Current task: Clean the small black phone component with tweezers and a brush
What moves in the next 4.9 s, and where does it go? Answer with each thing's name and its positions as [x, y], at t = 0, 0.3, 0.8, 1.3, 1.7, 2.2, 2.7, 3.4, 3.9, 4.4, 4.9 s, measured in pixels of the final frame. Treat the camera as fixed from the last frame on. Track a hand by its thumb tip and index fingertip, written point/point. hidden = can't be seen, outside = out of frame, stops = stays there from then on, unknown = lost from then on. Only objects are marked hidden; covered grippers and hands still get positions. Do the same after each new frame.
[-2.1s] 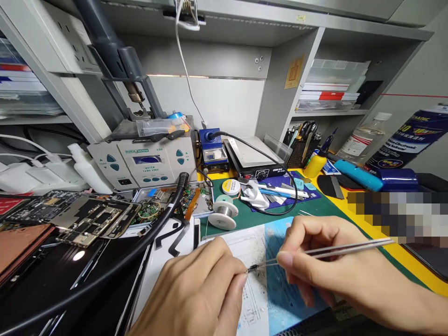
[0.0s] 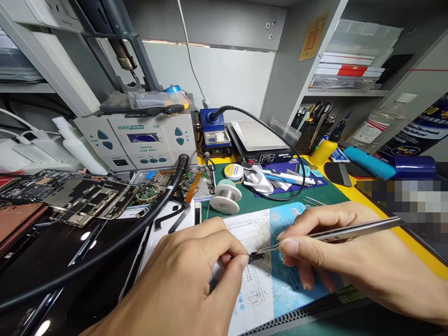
metal tweezers: [333, 235] [335, 235] [333, 234] [334, 234] [334, 230] [334, 233] [353, 214] [343, 217] [348, 222] [355, 191] [374, 157]
small black phone component: [255, 257] [255, 256] [255, 256] [255, 257] [256, 255] [254, 254] [254, 253] [255, 261] [263, 267] [260, 265] [261, 263]
left hand: [236, 251]/[235, 278] [236, 253]/[234, 281] [237, 249]/[236, 277] [234, 253]/[239, 279] [239, 249]/[244, 271] [237, 247]/[242, 269] [238, 248]/[245, 268] [232, 255]/[244, 270] [234, 265]/[252, 281] [232, 266]/[250, 278] [236, 262]/[248, 275]
right hand: [269, 263]/[288, 265] [269, 257]/[289, 265] [274, 263]/[293, 267] [272, 259]/[291, 266] [269, 250]/[294, 263] [270, 256]/[291, 266] [276, 235]/[302, 248] [284, 234]/[307, 247] [285, 240]/[313, 247] [291, 183]/[293, 208] [327, 135]/[321, 131]

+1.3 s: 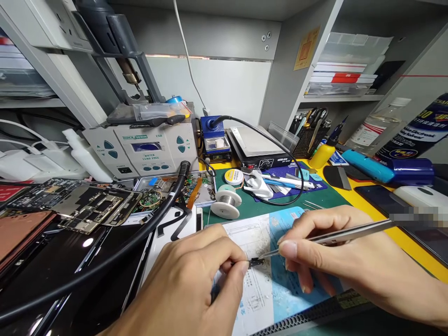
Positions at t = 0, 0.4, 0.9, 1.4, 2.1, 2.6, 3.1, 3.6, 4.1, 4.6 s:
metal tweezers: [329, 238] [329, 235] [329, 237] [346, 219] [337, 221] [342, 227] [348, 196] [369, 161] hidden hidden
small black phone component: [255, 262] [255, 260] [253, 259] [254, 258] [255, 265] [262, 272] [260, 270] [261, 268] [257, 260] [255, 257]
left hand: [234, 258]/[240, 284] [239, 254]/[244, 276] [237, 252]/[242, 274] [238, 253]/[246, 273] [232, 260]/[244, 275] [234, 270]/[252, 286] [233, 270]/[250, 283] [236, 266]/[248, 280] [236, 262]/[244, 268] [248, 262]/[241, 266]
right hand: [270, 264]/[289, 271] [267, 255]/[292, 268] [268, 260]/[289, 270] [274, 240]/[299, 252] [281, 239]/[304, 251] [282, 244]/[310, 251] [287, 190]/[291, 213] [323, 140]/[317, 136] [286, 161]/[280, 160] [303, 180]/[298, 177]

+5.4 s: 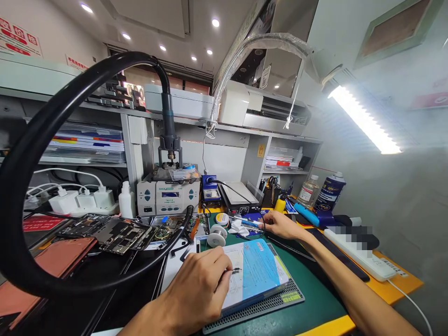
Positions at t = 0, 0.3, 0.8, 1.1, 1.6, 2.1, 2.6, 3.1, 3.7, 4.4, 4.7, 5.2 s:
white and blue toothbrush: [251, 223] [257, 209] [251, 245] [252, 247] stops
left hand: [225, 271]/[228, 277] [229, 269]/[224, 276] [222, 267]/[225, 275] [222, 266]/[222, 279] [221, 267]/[222, 279] [223, 268]/[222, 277] [227, 268]/[222, 277] [224, 268]/[221, 278] [225, 269]/[220, 280] stops
right hand: [256, 226]/[255, 221] [262, 214]/[261, 208] [261, 234]/[269, 244] [266, 239]/[274, 247] [263, 243]/[275, 249] [261, 242]/[271, 247] [262, 246]/[273, 250] [261, 245]/[273, 250] [262, 251]/[278, 252] [264, 252]/[280, 252] [263, 252]/[278, 252] [263, 252]/[276, 251]

